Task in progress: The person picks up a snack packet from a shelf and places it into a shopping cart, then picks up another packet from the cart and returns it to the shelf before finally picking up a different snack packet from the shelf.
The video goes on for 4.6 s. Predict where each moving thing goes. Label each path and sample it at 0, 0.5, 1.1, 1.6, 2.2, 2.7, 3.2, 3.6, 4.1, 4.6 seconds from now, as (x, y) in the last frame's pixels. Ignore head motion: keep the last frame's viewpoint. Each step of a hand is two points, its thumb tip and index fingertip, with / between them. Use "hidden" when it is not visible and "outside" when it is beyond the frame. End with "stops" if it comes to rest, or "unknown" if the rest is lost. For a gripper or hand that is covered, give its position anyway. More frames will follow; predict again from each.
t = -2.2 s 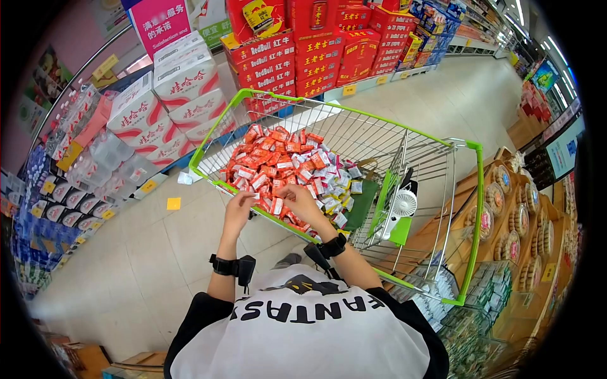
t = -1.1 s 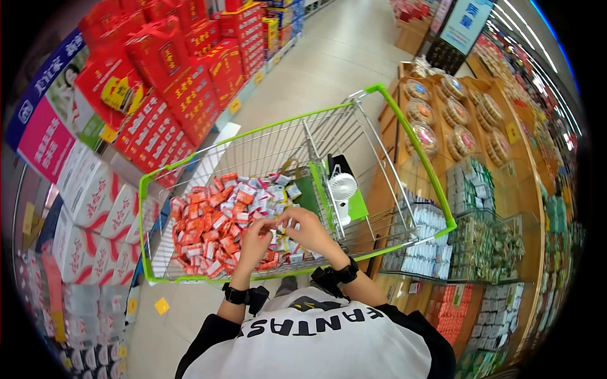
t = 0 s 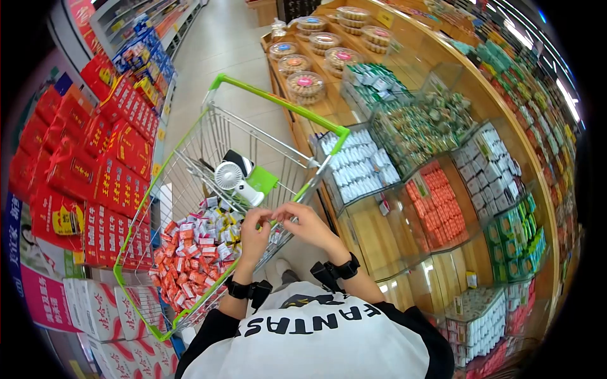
left hand: (267, 220)/(269, 212) (354, 241)/(363, 237) (426, 234)/(431, 236) (452, 210)/(456, 212) (447, 215)/(447, 217) (441, 224)/(431, 220) (443, 223)/(431, 218) (441, 223)/(431, 217) (443, 221)/(434, 222) (453, 218)/(447, 223)
right hand: (285, 220)/(279, 216) (381, 236)/(378, 230) (454, 245)/(455, 239) (467, 245)/(469, 240) (459, 232)/(461, 228) (451, 229)/(453, 225) stops

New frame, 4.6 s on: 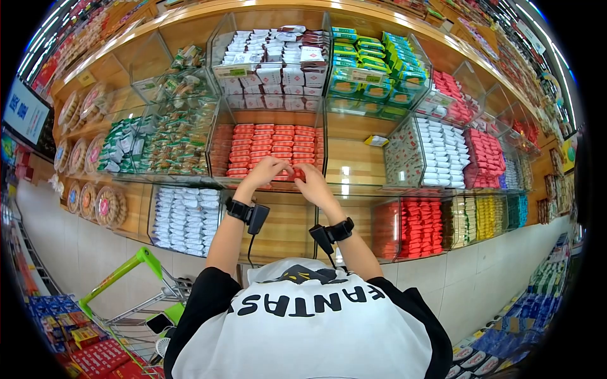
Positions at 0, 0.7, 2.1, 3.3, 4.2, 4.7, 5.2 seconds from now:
left hand: (287, 161)/(290, 169) (286, 166)/(280, 175) (295, 174)/(282, 177) (287, 157)/(291, 170) (284, 151)/(291, 162) (289, 160)/(292, 164) (294, 167)/(296, 165)

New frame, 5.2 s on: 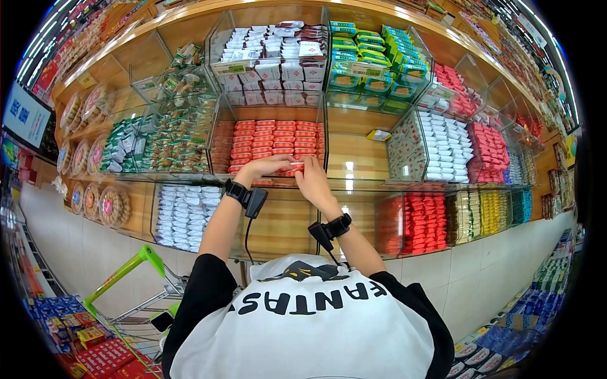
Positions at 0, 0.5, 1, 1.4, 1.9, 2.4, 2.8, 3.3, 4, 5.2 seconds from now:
small stack of red snack packets: (295, 166) (293, 165) (292, 163) (285, 170) (277, 212) (276, 233) (261, 275) (259, 327) (219, 352) outside
left hand: (295, 163)/(297, 161) (297, 166)/(298, 161) (292, 167)/(297, 151) (282, 168)/(285, 153) (266, 205)/(274, 199) (266, 228)/(270, 225) (258, 279)/(251, 266) (261, 330)/(248, 321) (222, 356)/(209, 349) outside
right hand: (299, 169)/(304, 158) (300, 169)/(304, 156) (294, 167)/(304, 156) (286, 178)/(297, 155) (274, 208)/(280, 193) (273, 230)/(277, 216) (260, 268)/(257, 258) (254, 321)/(250, 313) (212, 349)/(208, 341) outside

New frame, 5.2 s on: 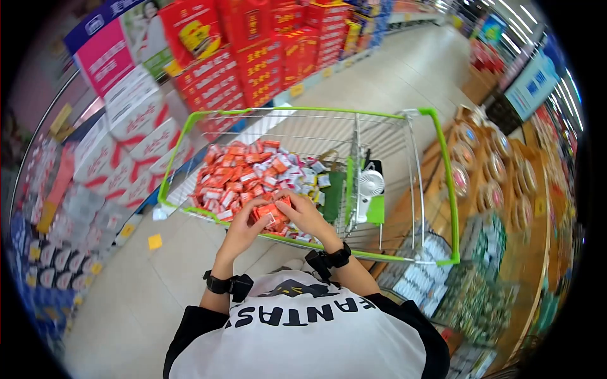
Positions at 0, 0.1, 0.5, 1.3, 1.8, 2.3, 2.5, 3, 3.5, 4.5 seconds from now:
small stack of red snack packets: (271, 213) (257, 217) (235, 225) (224, 202) (228, 216) (237, 226) (218, 208) hidden hidden hidden
left hand: (268, 218)/(267, 202) (256, 222)/(250, 203) (231, 232)/(217, 218) (214, 203)/(212, 202) (221, 216)/(216, 215) (231, 231)/(229, 229) (211, 217)/(208, 209) (210, 227)/(213, 221) (248, 217)/(249, 211) (318, 197)/(322, 194)
right hand: (278, 202)/(279, 200) (264, 206)/(264, 203) (242, 221)/(243, 207) (229, 197)/(232, 185) (229, 208)/(231, 205) (235, 217)/(234, 218) (225, 200)/(220, 193) (245, 199)/(238, 194) (255, 206)/(252, 207) (324, 199)/(322, 198)

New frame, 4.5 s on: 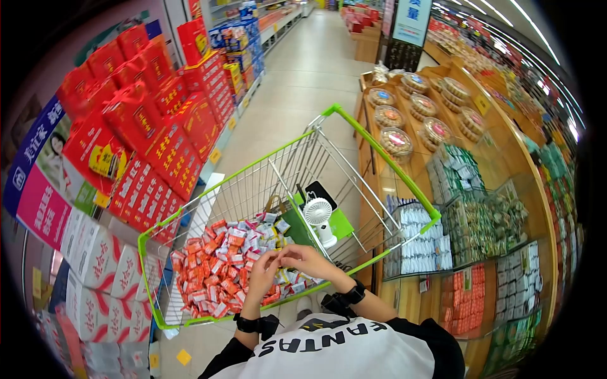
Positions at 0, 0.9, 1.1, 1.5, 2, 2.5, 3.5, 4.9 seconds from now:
left hand: (278, 258)/(280, 252) (326, 269)/(329, 266) (356, 281)/(359, 278) (393, 310)/(396, 307) (430, 337)/(434, 336) (455, 336)/(456, 336) (484, 319)/(486, 319) (459, 326)/(456, 326)
right hand: (282, 259)/(281, 258) (331, 269)/(329, 266) (362, 283)/(361, 281) (400, 313)/(399, 312) (440, 341)/(438, 338) (462, 340)/(460, 339) (483, 334)/(485, 331) (479, 336)/(478, 331)

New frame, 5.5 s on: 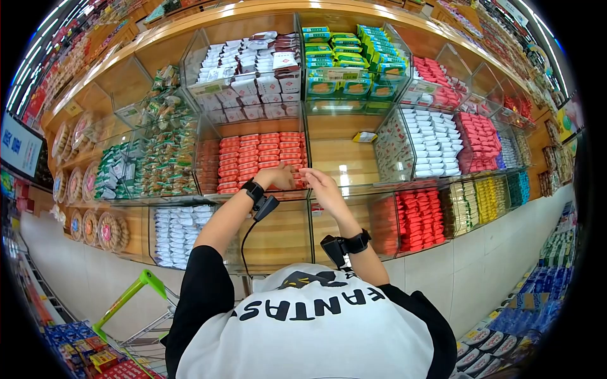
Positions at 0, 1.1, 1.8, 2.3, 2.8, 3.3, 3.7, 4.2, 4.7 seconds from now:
pair of red snack packets: hidden (292, 162) (283, 179) (285, 184) (273, 205) (268, 226) (263, 250) (255, 278) (265, 315)
left hand: (290, 186)/(293, 187) (282, 179)/(294, 170) (272, 203)/(281, 183) (276, 204)/(262, 171) (273, 220)/(259, 196) (268, 242)/(255, 218) (266, 267)/(246, 244) (261, 292)/(238, 277) (272, 326)/(247, 319)
right hand: (307, 173)/(301, 169) (306, 175)/(300, 170) (283, 191)/(292, 166) (284, 200)/(292, 173) (281, 219)/(283, 185) (282, 236)/(279, 199) (279, 255)/(272, 225) (273, 281)/(259, 254) (279, 312)/(259, 294)

